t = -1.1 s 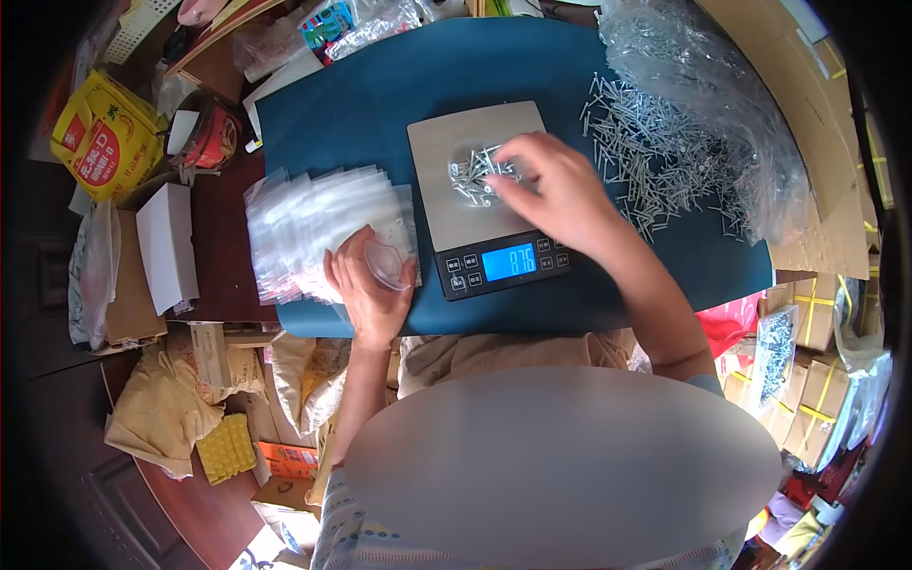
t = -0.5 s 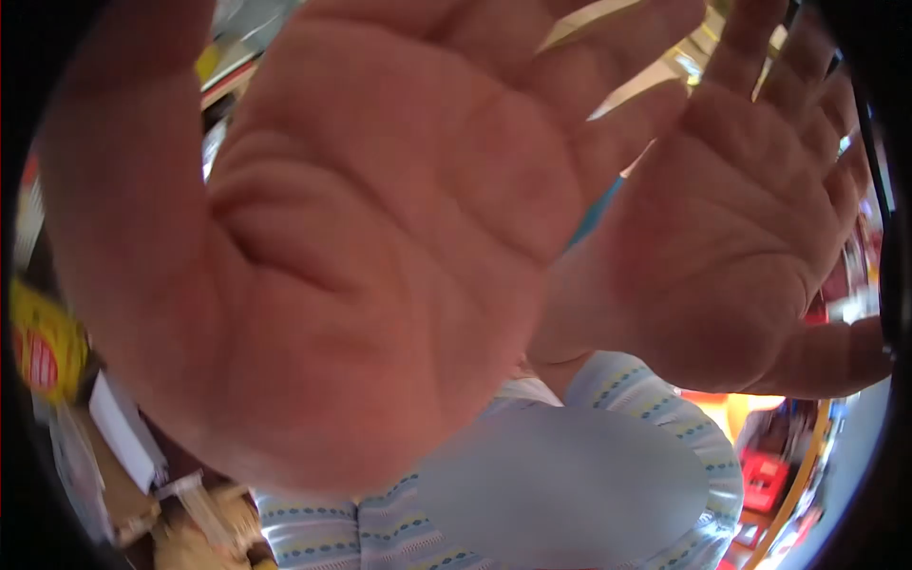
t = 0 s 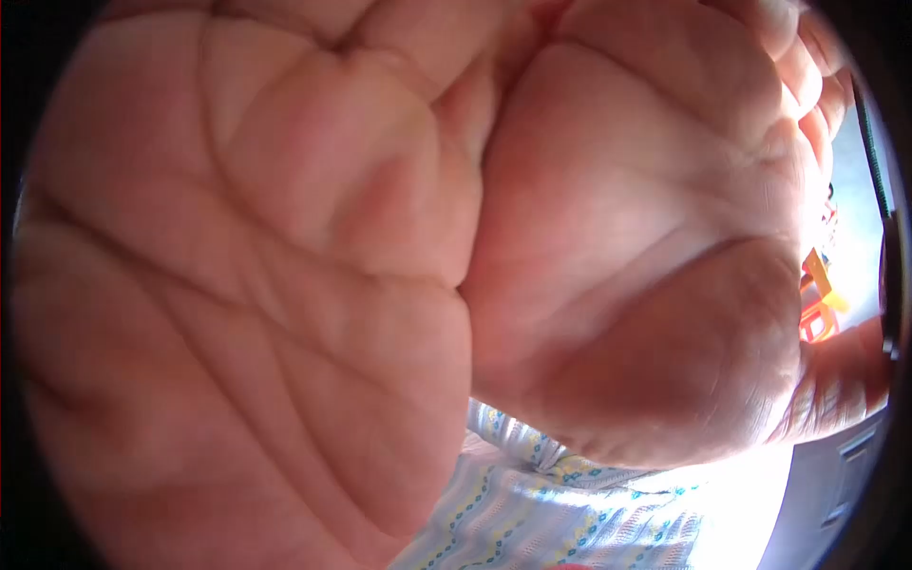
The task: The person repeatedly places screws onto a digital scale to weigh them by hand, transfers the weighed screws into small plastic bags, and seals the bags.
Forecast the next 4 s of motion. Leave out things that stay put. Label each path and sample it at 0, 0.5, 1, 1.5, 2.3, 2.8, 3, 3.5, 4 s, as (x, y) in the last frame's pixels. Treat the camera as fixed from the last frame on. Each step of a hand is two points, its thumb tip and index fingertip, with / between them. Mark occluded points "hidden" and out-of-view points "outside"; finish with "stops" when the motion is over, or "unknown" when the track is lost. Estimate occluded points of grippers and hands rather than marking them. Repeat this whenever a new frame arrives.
small clear zip bag: (262, 542) (262, 542) (262, 542) (262, 542) (285, 541) (342, 508) (332, 513) (292, 546) (274, 558)
pinch of silver screws: hidden hidden hidden hidden hidden hidden (229, 466) (235, 401) (254, 378)
left hand: (181, 457)/(354, 223) (227, 416)/(337, 270) (114, 501)/(111, 411) (284, 561)/(264, 565) (311, 561)/(269, 522) (352, 517)/(345, 476) (350, 513)/(335, 483) (311, 536)/(281, 530) (275, 540)/(258, 547)

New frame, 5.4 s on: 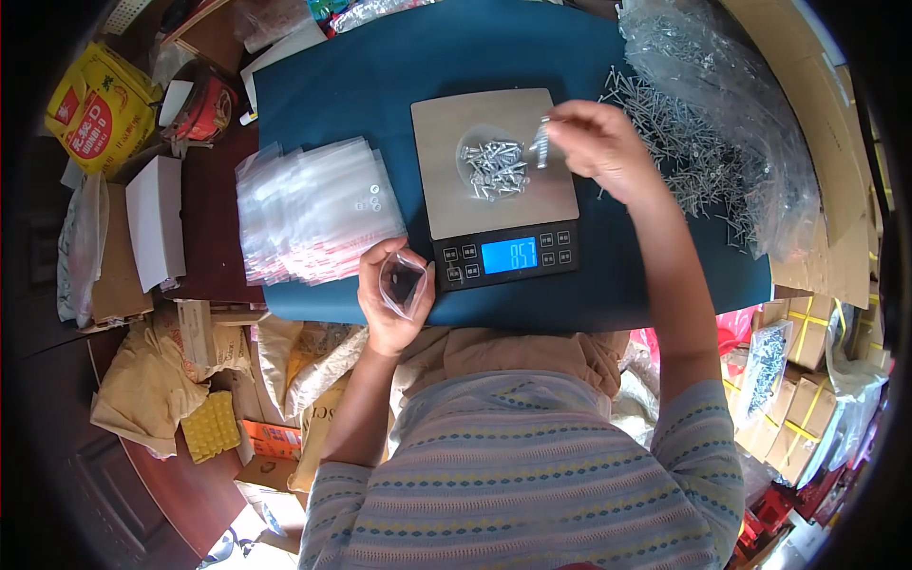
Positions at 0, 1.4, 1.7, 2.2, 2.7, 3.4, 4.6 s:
small clear zip bag: (405, 284) (407, 276) (423, 256) (429, 258) (445, 298) (497, 305) (351, 351)
small clear plastic cup: (493, 165) (493, 165) (470, 194) (448, 237) (497, 175) stops
portion of silver screws: (494, 168) (494, 168) (473, 192) (424, 257) (431, 302) (484, 319) (352, 354)
left hand: (432, 270)/(399, 238) (447, 271)/(406, 230) (451, 255)/(413, 217) (466, 262)/(418, 215) (487, 345)/(453, 254) (515, 330)/(513, 289) (327, 366)/(329, 359)
right hand: (544, 129)/(537, 124) (495, 219)/(513, 122) (478, 239)/(466, 156) (456, 289)/(396, 218) (510, 299)/(477, 240) (531, 289)/(539, 280) (620, 163)/(623, 144)

